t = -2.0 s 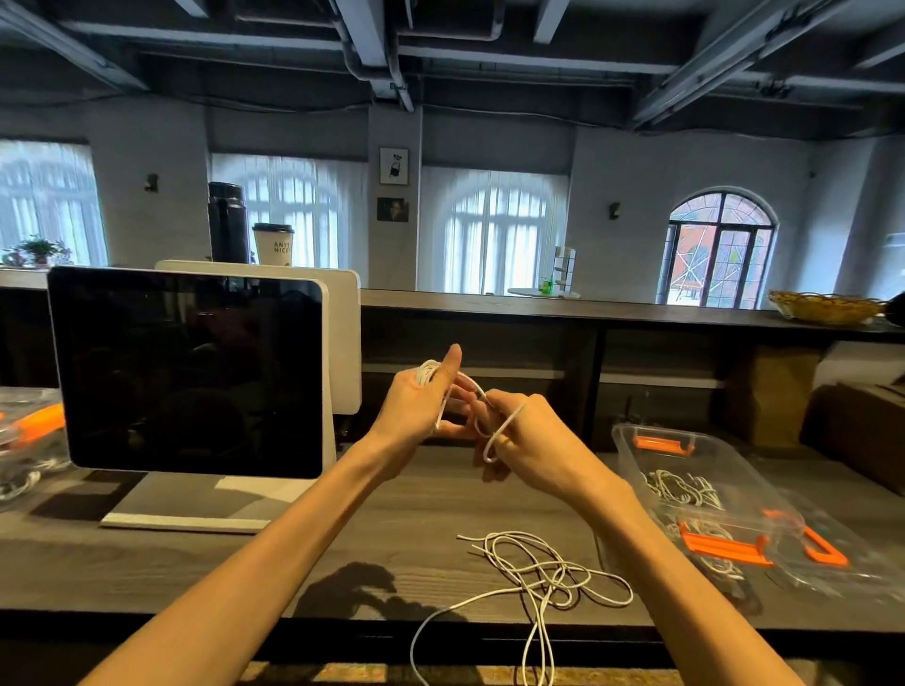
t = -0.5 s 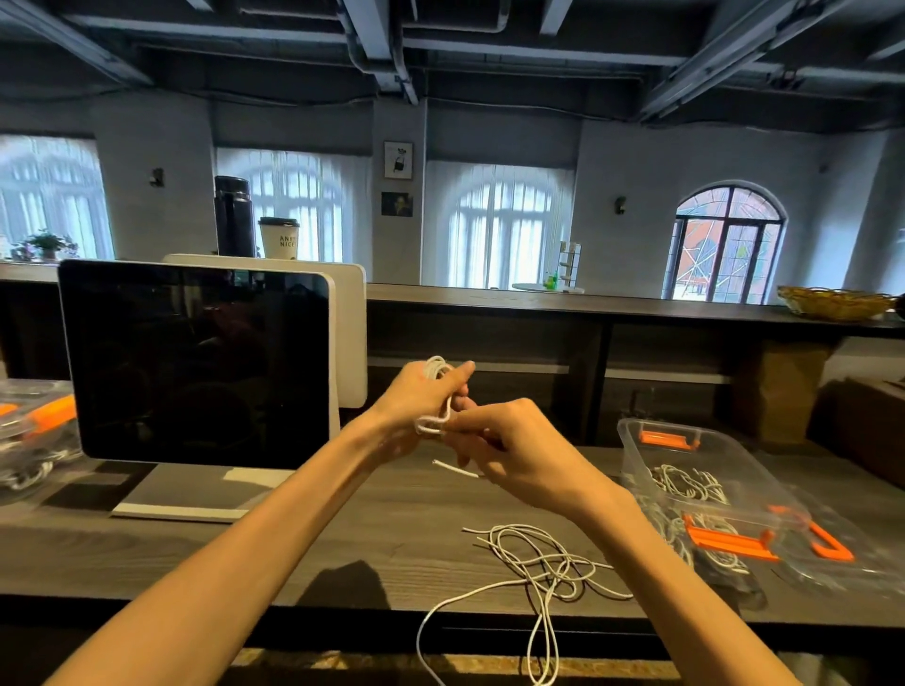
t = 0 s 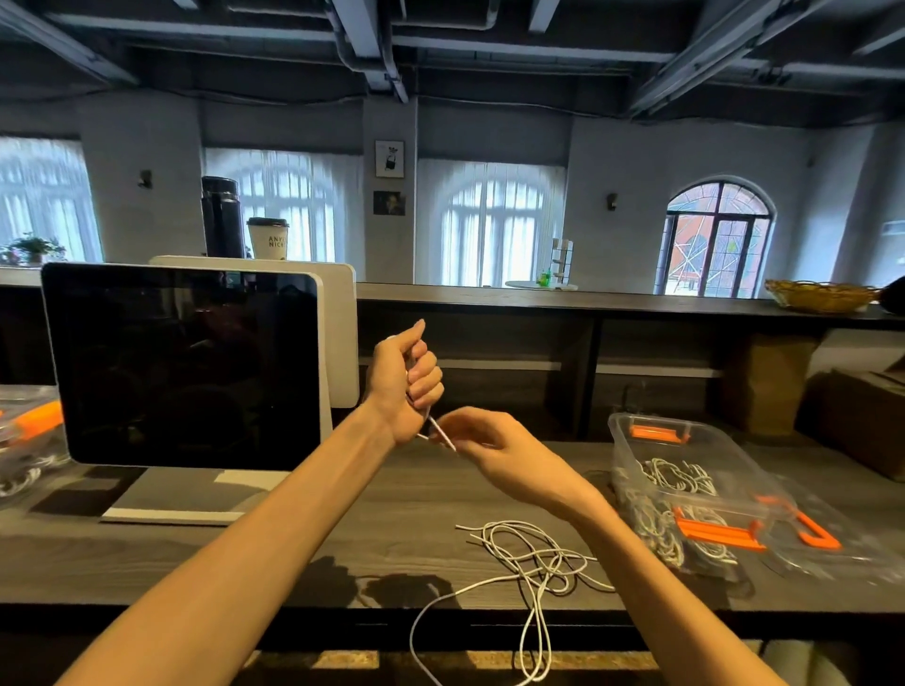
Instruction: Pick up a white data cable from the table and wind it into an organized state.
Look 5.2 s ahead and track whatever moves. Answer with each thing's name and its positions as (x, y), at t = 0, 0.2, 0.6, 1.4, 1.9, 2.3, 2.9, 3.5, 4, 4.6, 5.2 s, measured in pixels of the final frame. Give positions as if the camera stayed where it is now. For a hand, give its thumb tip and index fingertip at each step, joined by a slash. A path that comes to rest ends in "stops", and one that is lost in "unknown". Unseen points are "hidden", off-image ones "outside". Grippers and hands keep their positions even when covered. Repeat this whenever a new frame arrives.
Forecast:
white data cable: (427, 414) (432, 407) (417, 392) (424, 367) (474, 398) (463, 401) (492, 429) (461, 373) (435, 419) (452, 365) (457, 361)
left hand: (427, 329)/(418, 364) (426, 321)/(409, 360) (415, 315)/(409, 361) (461, 335)/(448, 375) (490, 351)/(461, 419) (477, 457)/(494, 432) (477, 477)/(471, 469) (468, 430)/(474, 418) (431, 423)/(427, 416) (456, 405)/(460, 402) (475, 394)/(474, 404)
right hand: (454, 444)/(432, 423) (454, 412)/(458, 374) (454, 397)/(446, 396) (437, 432)/(428, 430) (446, 402)/(448, 369) (454, 406)/(449, 389) (490, 417)/(489, 409) (467, 384)/(460, 403) (447, 415)/(435, 409) (466, 389)/(457, 396) (479, 384)/(462, 378)

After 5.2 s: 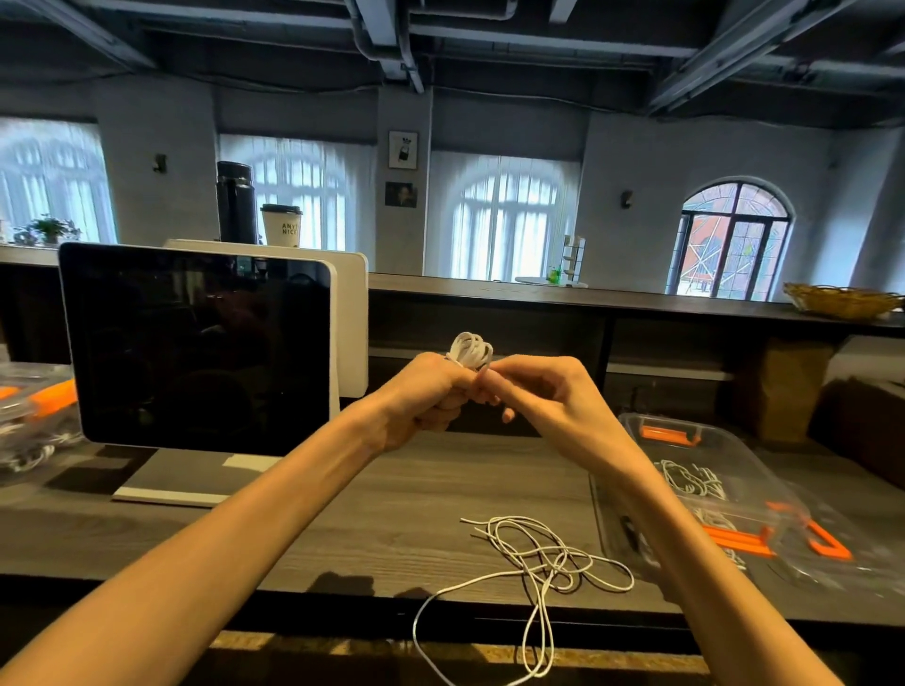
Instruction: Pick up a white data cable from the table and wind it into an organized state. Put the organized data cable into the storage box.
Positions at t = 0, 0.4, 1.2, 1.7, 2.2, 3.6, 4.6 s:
white data cable: (470, 354) (483, 376) (481, 354) (481, 352) (470, 392) (457, 392) (696, 372)
left hand: (486, 388)/(485, 398) (473, 389)/(470, 397) (479, 362)/(498, 345) (479, 362)/(498, 335) (480, 373)/(503, 375) (461, 370)/(486, 387) (687, 355)/(724, 366)
right hand: (491, 378)/(474, 372) (481, 398)/(476, 405) (488, 367)/(481, 381) (490, 355)/(514, 344) (487, 361)/(504, 356) (480, 368)/(478, 397) (680, 377)/(667, 405)

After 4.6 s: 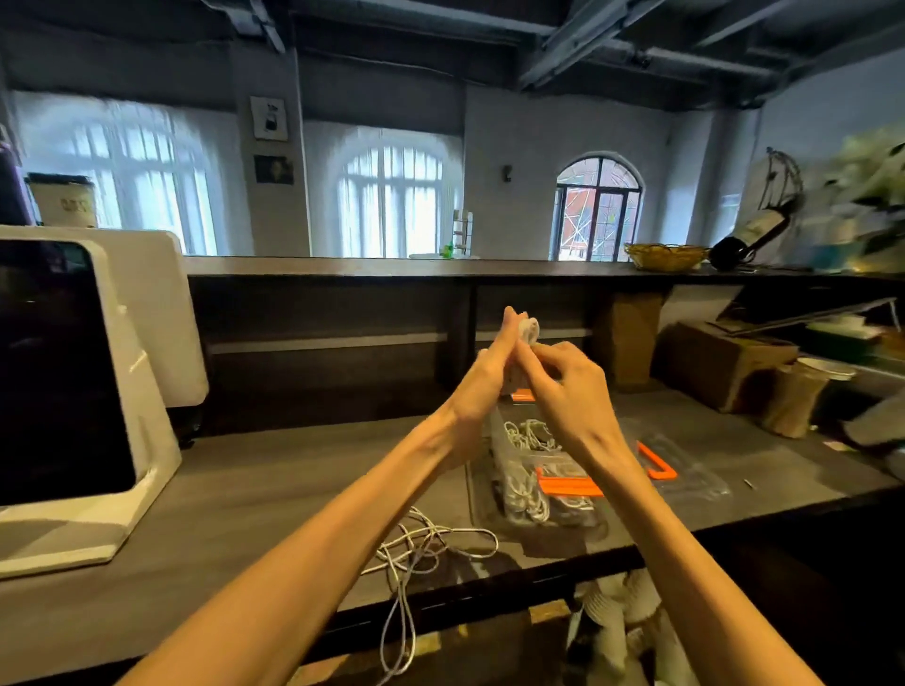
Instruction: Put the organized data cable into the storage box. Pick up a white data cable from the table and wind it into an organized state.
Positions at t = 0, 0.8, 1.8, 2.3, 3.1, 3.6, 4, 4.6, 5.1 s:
white data cable: (527, 334) (529, 435) hidden hidden hidden hidden hidden hidden hidden
white data cable: (409, 553) (409, 553) (378, 522) (352, 474) (371, 488) (358, 479) (348, 491) (347, 494) (355, 488)
left hand: (514, 317)/(552, 324) (478, 412)/(491, 412) (345, 528)/(356, 507) (334, 489)/(339, 470) (276, 430)/(284, 419) (291, 349)/(315, 387) (255, 309)/(303, 313) (278, 290)/(314, 373) (281, 311)/(319, 344)
right hand: (514, 340)/(508, 370) (515, 423)/(548, 426) (369, 544)/(385, 517) (368, 483)/(357, 471) (344, 423)/(346, 426) (303, 331)/(302, 333) (288, 355)/(293, 363) (273, 347)/(282, 349) (316, 322)/(315, 330)

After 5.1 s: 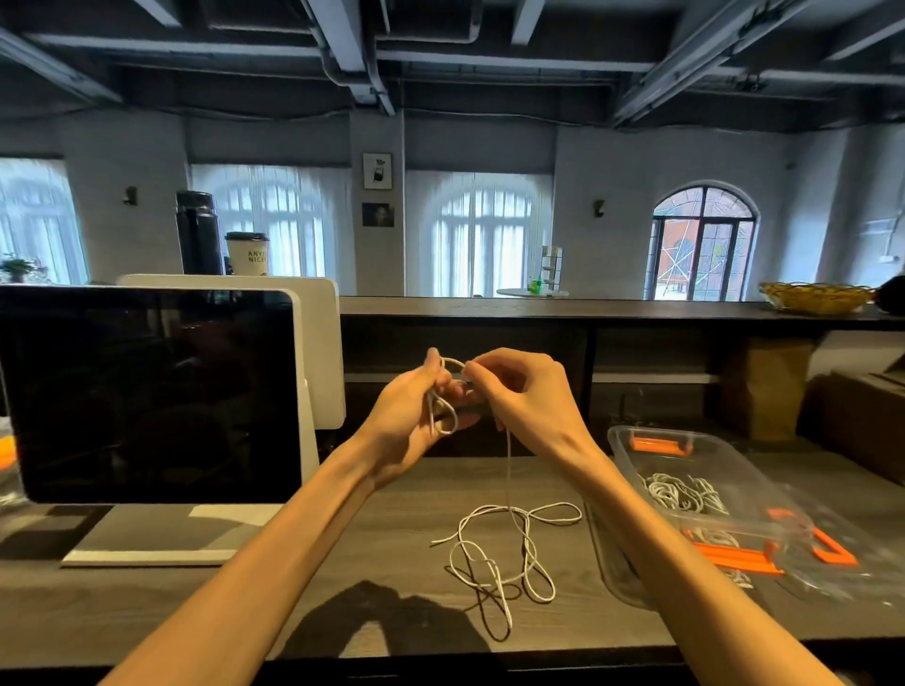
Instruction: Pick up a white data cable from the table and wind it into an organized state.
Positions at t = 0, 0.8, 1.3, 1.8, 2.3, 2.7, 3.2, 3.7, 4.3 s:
white data cable: (505, 530) (492, 516) (500, 510) (434, 408) (421, 428) (444, 427) (435, 420) (433, 404) (421, 412)
left hand: (439, 353)/(468, 385) (391, 348)/(405, 362) (471, 373)/(460, 426) (422, 350)/(455, 366) (412, 338)/(422, 381) (476, 392)/(470, 433) (437, 367)/(461, 397) (423, 359)/(444, 369) (433, 368)/(444, 403)
right hand: (470, 365)/(466, 372) (456, 424)/(458, 440) (454, 385)/(463, 380) (455, 402)/(453, 419) (444, 423)/(439, 434) (458, 392)/(463, 394) (469, 383)/(468, 390) (457, 396)/(453, 411) (428, 425)/(422, 435)

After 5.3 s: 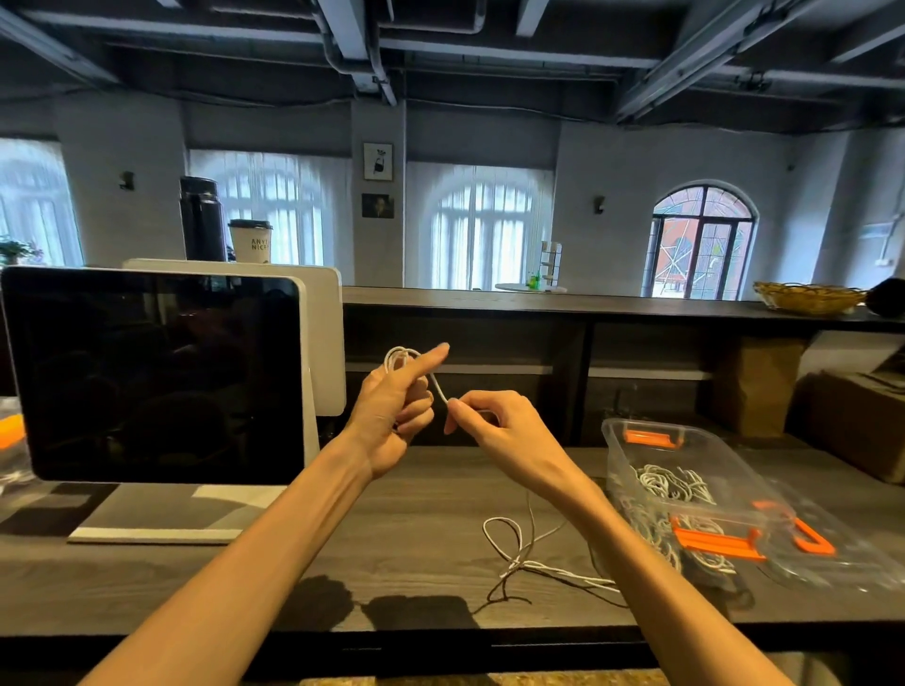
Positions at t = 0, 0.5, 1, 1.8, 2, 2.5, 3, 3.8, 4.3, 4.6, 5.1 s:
white data cable: (412, 366) (412, 375) (402, 366) (432, 459) (442, 414) (440, 391) (426, 397) (432, 396) (444, 399) (428, 403) (419, 423)
left hand: (443, 353)/(419, 379) (437, 346)/(434, 384) (434, 346)/(420, 381) (461, 411)/(485, 446) (467, 402)/(455, 448) (466, 371)/(454, 421) (421, 355)/(442, 380) (454, 374)/(463, 416) (468, 370)/(479, 419) (448, 350)/(435, 410) (452, 364)/(451, 417)
right hand: (450, 399)/(444, 430) (433, 409)/(425, 438) (429, 444)/(427, 462) (454, 421)/(452, 414) (448, 407)/(440, 410) (463, 384)/(456, 412) (457, 416)/(448, 427) (450, 393)/(437, 397) (429, 432)/(429, 423) (450, 421)/(467, 417) (455, 417)/(462, 428)

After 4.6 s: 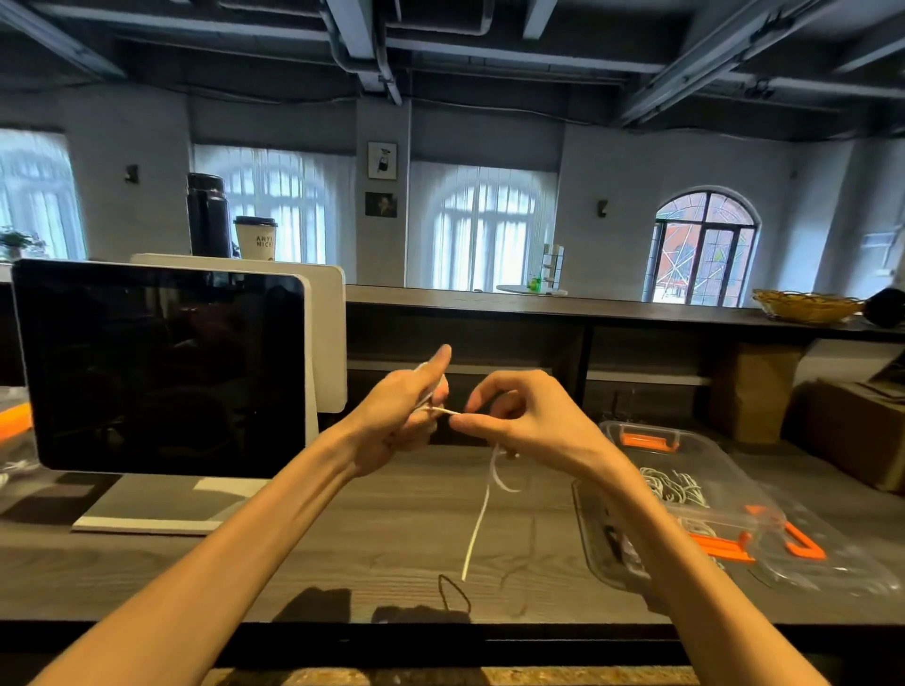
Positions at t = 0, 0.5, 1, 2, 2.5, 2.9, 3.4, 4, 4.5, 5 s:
white data cable: (428, 400) (419, 419) (446, 395) (412, 394) (438, 398) (421, 447) (409, 395) (371, 343) (410, 361) (363, 361)
left hand: (449, 349)/(436, 407) (453, 362)/(450, 415) (477, 384)/(459, 425) (411, 326)/(429, 353) (452, 345)/(453, 429) (463, 377)/(475, 428) (413, 337)/(433, 373) (374, 295)/(385, 334) (416, 312)/(435, 349) (357, 294)/(370, 333)
right hand: (450, 418)/(466, 415) (455, 414)/(461, 425) (469, 382)/(468, 390) (437, 397)/(427, 430) (431, 417)/(438, 415) (451, 399)/(460, 396) (469, 404)/(461, 424) (500, 461)/(497, 479) (440, 384)/(423, 405) (455, 419)/(457, 461)

